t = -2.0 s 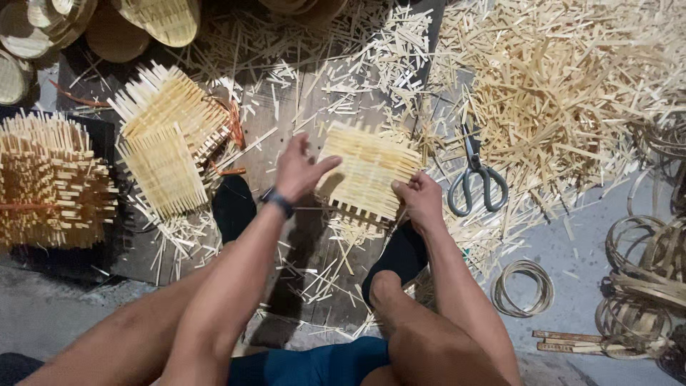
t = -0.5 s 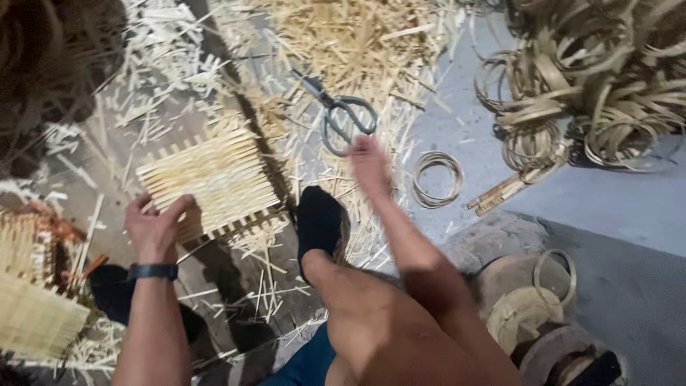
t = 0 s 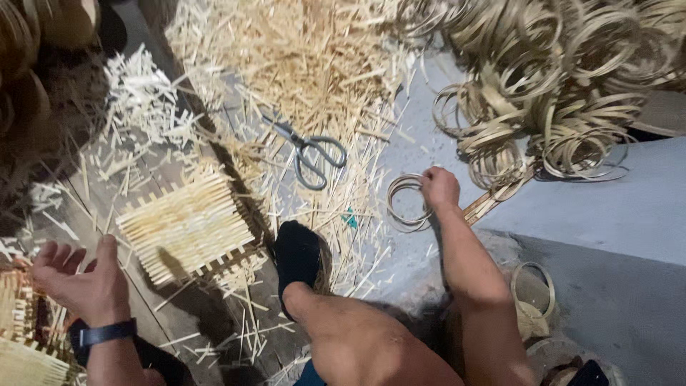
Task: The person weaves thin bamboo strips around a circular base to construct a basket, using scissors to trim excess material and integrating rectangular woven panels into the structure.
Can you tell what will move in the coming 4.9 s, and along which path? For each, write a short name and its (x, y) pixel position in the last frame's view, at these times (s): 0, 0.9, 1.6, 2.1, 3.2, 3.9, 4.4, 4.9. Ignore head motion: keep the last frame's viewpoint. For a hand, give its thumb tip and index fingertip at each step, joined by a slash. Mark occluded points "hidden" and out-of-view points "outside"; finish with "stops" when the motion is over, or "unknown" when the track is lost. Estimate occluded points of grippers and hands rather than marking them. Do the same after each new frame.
woven bamboo panel: (185, 228) (185, 228) (185, 228) (185, 228) (185, 228) (176, 199) (184, 205) (172, 216)
thin bamboo ring: hidden hidden (151, 225) (182, 212) (185, 207) (186, 207) (191, 209) (178, 214)
left hand: (112, 241)/(62, 243) (23, 229)/(71, 220) (108, 211)/(114, 232) (149, 226)/(144, 225) (149, 214)/(143, 214) (161, 180)/(161, 173) (169, 177)/(169, 189) (171, 196)/(161, 189)
right hand: (422, 178)/(425, 176) (180, 163)/(173, 175) (167, 194)/(183, 210) (201, 190)/(205, 184) (205, 189)/(209, 186) (195, 230)/(202, 247) (208, 201)/(219, 204) (228, 138)/(246, 141)

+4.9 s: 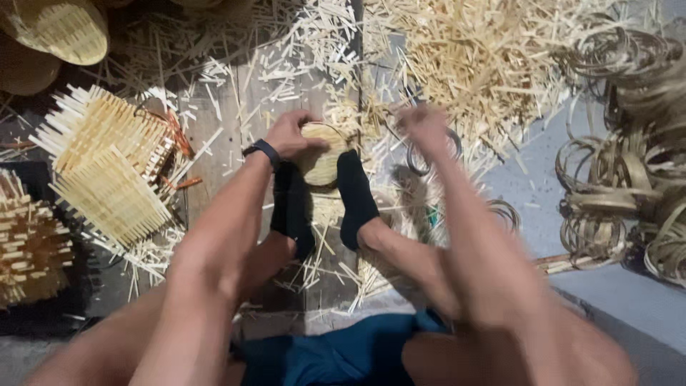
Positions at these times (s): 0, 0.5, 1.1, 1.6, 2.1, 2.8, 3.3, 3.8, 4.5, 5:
large metal scissors: (424, 135) (426, 126) (405, 170) (387, 154) (391, 151) (388, 152) (383, 152) (381, 152) (389, 153) (412, 138)
thin bamboo ring: (322, 154) hidden hidden (337, 151) (338, 148) (334, 151) (336, 152) (339, 157) (335, 158) (340, 160)
round wooden mold with block handle: hidden (313, 149) (325, 149) (334, 152) (335, 151) (332, 154) (332, 154) (335, 160) (333, 160) (337, 164)
left hand: (326, 137)/(320, 126) (317, 178)/(315, 161) (334, 162)/(342, 137) (349, 158)/(327, 135) (340, 162)/(339, 136) (342, 165)/(331, 140) (347, 169)/(346, 145) (339, 173)/(339, 144) (338, 170)/(339, 141) (347, 172)/(343, 145)
right hand: (396, 110)/(405, 120) (432, 166)/(446, 152) (400, 181)/(414, 178) (399, 162)/(409, 153) (399, 161)/(416, 145) (396, 164)/(417, 155) (397, 163)/(414, 154) (391, 164)/(411, 148) (400, 162)/(414, 152) (415, 158)/(433, 154)

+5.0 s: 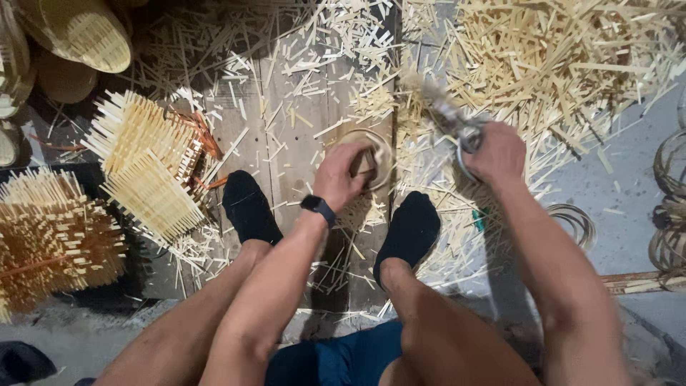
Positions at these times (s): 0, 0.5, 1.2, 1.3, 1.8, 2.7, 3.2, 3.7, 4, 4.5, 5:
woven bamboo panel: hidden hidden hidden hidden hidden (363, 170) (353, 172) (340, 178) (330, 171) (262, 82) hidden
large metal scissors: (457, 123) (471, 109) stops
thin bamboo ring: (362, 160) (372, 169) (372, 164) (372, 163) (369, 162) (363, 168) (353, 172) (340, 178) (330, 171) (262, 82) hidden
round wooden mold with block handle: (361, 161) (370, 166) (370, 166) (370, 166) (370, 166) (362, 168) (353, 170) (395, 162) (442, 150) (444, 144) (403, 131)
left hand: (370, 172)/(365, 142) (359, 148)/(352, 140) (357, 146)/(345, 141) (351, 153)/(340, 152) (351, 179)/(345, 180) (336, 157)/(342, 158) (334, 174)/(342, 174) (309, 162)/(323, 177) (295, 159)/(309, 163) (218, 59)/(217, 46) (335, 131)/(336, 131)
right hand: (458, 149)/(482, 143) (396, 166)/(399, 166) (394, 166)/(400, 169) (396, 166)/(400, 168) (392, 165)/(396, 168) (390, 165)/(394, 168) (377, 171)/(392, 162) (417, 160)/(404, 158) (453, 148)/(460, 143) (455, 139)/(471, 132) (429, 132)/(427, 116)

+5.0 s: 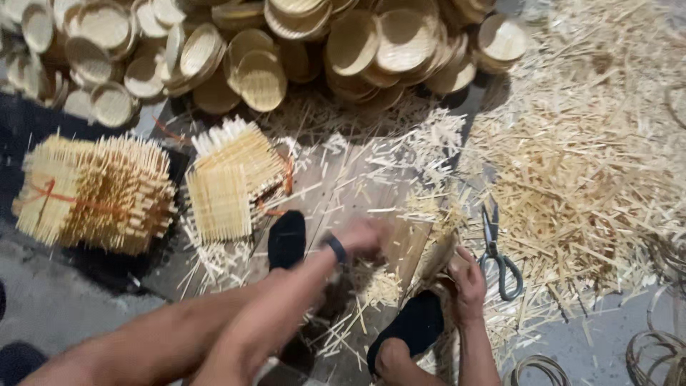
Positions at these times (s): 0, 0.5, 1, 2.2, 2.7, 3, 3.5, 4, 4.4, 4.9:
woven bamboo panel: (219, 202) (230, 197) (282, 150) (390, 242) (397, 243) (390, 236) stops
thin bamboo ring: hidden hidden hidden hidden hidden hidden outside (475, 383) (422, 303) (406, 256)
round wooden mold with block handle: (437, 255) (394, 237) (390, 231) hidden hidden hidden hidden hidden hidden hidden
left hand: (387, 231)/(386, 230) (294, 209)/(259, 193) (297, 216)/(290, 189) (365, 239)/(364, 223) (368, 238)/(362, 236) (349, 221)/(340, 213) (353, 208)/(348, 191) (484, 254)/(473, 310) (406, 213)/(412, 248) (397, 216)/(390, 226)
right hand: (459, 266)/(457, 252) (407, 248)/(404, 250) (433, 240)/(423, 241) (412, 253)/(417, 249) (461, 285)/(469, 278) outside outside (470, 333)/(491, 324) (432, 267)/(440, 254) (446, 237)/(445, 261)

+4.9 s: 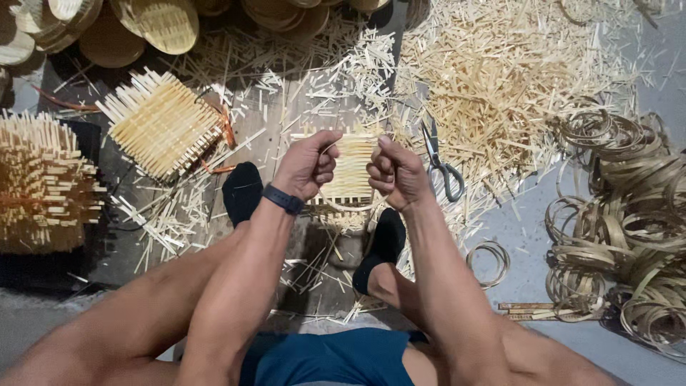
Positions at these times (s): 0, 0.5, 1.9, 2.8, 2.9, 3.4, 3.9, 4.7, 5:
woven bamboo panel: (345, 168) (345, 168) (345, 168) (341, 159) (342, 159) (336, 164) (337, 153) stops
large metal scissors: (435, 161) (435, 161) (435, 161) (435, 161) (435, 161) (435, 161) (435, 161) (418, 179) (401, 193)
thin bamboo ring: (354, 166) (331, 152) (326, 162) (335, 165) (336, 165) (333, 170) (336, 155) hidden hidden
left hand: (335, 132)/(331, 143) (301, 133)/(302, 137) (301, 157)/(297, 150) (336, 136)/(336, 133) (337, 136)/(336, 134) (330, 140)/(324, 147) (337, 149)/(336, 136) (339, 175)/(341, 147) (337, 182)/(338, 151)
right hand: (385, 136)/(389, 159) (363, 148)/(365, 146) (352, 153)/(356, 152) (326, 187)/(322, 200) (327, 188)/(323, 200) (348, 156)/(350, 158) (452, 137)/(458, 141) (416, 202)/(421, 192) (395, 201)/(412, 196)

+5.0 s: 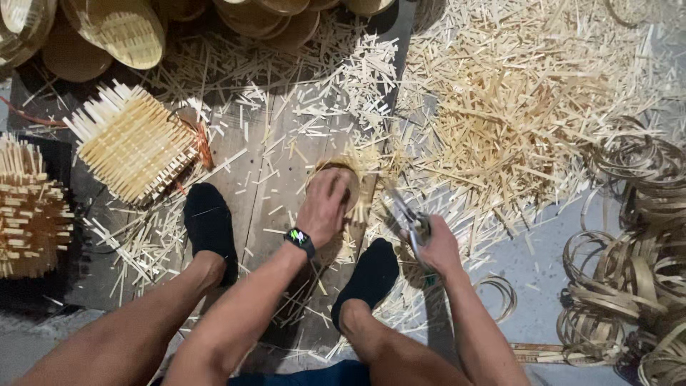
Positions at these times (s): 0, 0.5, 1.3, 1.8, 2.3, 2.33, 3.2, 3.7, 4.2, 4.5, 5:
large metal scissors: (412, 220) (398, 197) (404, 192) (402, 196) (387, 190) (387, 190) (389, 191) (396, 189) (395, 193) (388, 193) (440, 178)
round wooden mold with block handle: (336, 186) (339, 192) (343, 190) (345, 191) (345, 194) (345, 194) (349, 194) (345, 192) (343, 193) (342, 198) (353, 201)
left hand: (340, 207)/(341, 175) (344, 202)/(342, 178) (346, 205)/(342, 178) (342, 204)/(345, 175) (335, 203)/(353, 184) (334, 203)/(353, 185) (346, 206)/(353, 185) (342, 211)/(351, 187) (334, 210)/(353, 192) (333, 214)/(352, 202) (327, 180)/(323, 175)
right hand: (403, 231)/(425, 224) (410, 210)/(422, 201) (412, 206)/(424, 201) (407, 207)/(424, 195) (401, 203)/(415, 190) (401, 201)/(413, 189) (400, 204)/(412, 198) (402, 202)/(421, 202) (409, 204)/(423, 202) (400, 204)/(413, 202) (424, 208)/(443, 197)

